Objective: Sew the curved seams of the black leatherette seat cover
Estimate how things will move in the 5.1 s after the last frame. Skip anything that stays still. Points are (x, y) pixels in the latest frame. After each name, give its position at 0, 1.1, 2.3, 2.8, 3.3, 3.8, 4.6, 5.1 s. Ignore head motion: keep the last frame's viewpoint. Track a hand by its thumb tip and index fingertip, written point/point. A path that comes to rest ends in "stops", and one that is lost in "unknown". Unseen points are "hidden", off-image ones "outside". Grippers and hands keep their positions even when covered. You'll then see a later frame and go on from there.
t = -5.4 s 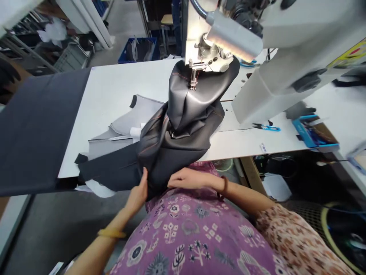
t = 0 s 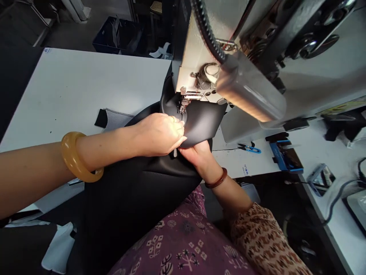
black leatherette seat cover: (152, 183) (148, 179) (142, 179) (140, 172) stops
left hand: (183, 136)/(180, 132) (172, 126)/(179, 122) (181, 142)/(174, 127) (179, 134)/(176, 118) (177, 134)/(175, 118) (176, 134)/(176, 121) stops
right hand: (189, 120)/(181, 110) (182, 127)/(181, 115) (195, 120)/(186, 123) (196, 117)/(185, 117) (196, 113)/(186, 114) stops

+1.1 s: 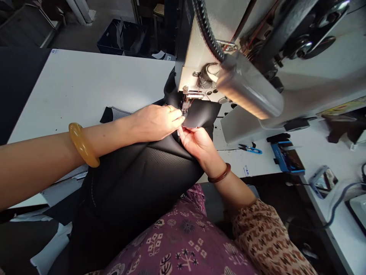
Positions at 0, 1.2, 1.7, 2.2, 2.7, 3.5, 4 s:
black leatherette seat cover: (150, 176) (143, 176) (142, 169) stops
left hand: (174, 124)/(180, 121) (182, 140)/(175, 126) (180, 132)/(177, 117) (178, 132)/(177, 117) (177, 132)/(177, 120) stops
right hand: (183, 125)/(182, 114) (196, 119)/(187, 122) (197, 116)/(187, 116) (197, 112)/(187, 114) stops

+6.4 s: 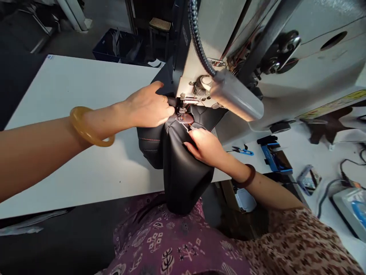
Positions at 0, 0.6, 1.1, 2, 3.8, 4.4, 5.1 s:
black leatherette seat cover: (182, 149) (185, 153) (184, 143) (177, 143) (195, 143) stops
left hand: (168, 109)/(165, 113) (163, 121)/(156, 123) (165, 144)/(174, 135) (166, 134)/(180, 128) (173, 135)/(179, 123) stops
right hand: (185, 141)/(189, 139) (185, 138)/(190, 132) (177, 136)/(177, 135) (184, 131)/(186, 130) unknown

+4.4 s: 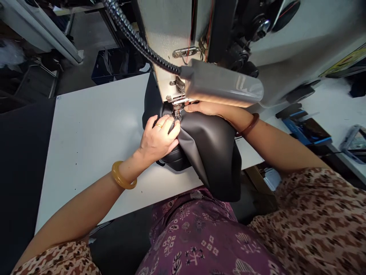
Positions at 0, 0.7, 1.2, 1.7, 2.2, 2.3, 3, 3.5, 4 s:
black leatherette seat cover: (200, 139) (199, 139) (200, 139) (193, 141) (188, 152) (194, 152) (191, 152) stops
blue thread snips: (264, 132) (264, 132) (264, 132) (264, 132) (264, 132) (264, 132) (261, 134) (203, 117) (200, 116)
left hand: (176, 136)/(179, 123) (176, 136)/(179, 123) (175, 136)/(179, 123) (172, 140)/(178, 123) (193, 129)/(194, 126) (197, 123)/(195, 125) (193, 129)/(196, 125) stops
right hand: (184, 109)/(185, 108) (185, 109)/(187, 108) (184, 109)/(186, 110) (186, 110)/(187, 109) (202, 145)/(192, 136) (227, 139)/(218, 134) (265, 133)/(259, 132) (203, 118)/(220, 113) (203, 118)/(213, 114)

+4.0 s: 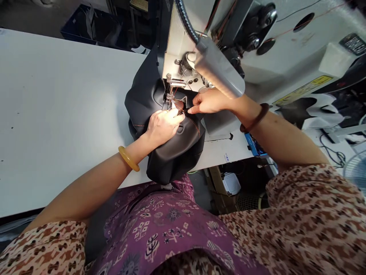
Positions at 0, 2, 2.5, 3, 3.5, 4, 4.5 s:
black leatherette seat cover: (169, 141) (155, 139) (160, 134) (163, 137) (170, 141) (174, 135) (173, 128)
blue thread snips: (188, 110) (216, 147) stops
left hand: (178, 121)/(181, 120) (124, 148)/(113, 143) (134, 125)/(151, 118) (142, 117)/(163, 111) (146, 122)/(163, 114) (147, 119)/(161, 115) (147, 115)/(162, 112)
right hand: (189, 112)/(198, 112) (185, 128)/(175, 130) (187, 130)/(178, 133) (186, 129)/(175, 129) (190, 119)/(179, 125) (184, 113)/(185, 116) (189, 118)/(176, 108)

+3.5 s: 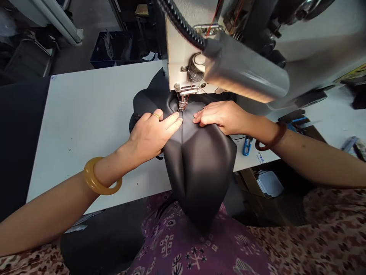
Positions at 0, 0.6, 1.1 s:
black leatherette seat cover: (190, 149) (193, 142) (191, 135)
left hand: (162, 133)/(178, 122) (164, 129)/(177, 123) (163, 125)/(177, 119)
right hand: (209, 122)/(197, 130) (201, 118)/(203, 120) (207, 122)/(191, 113)

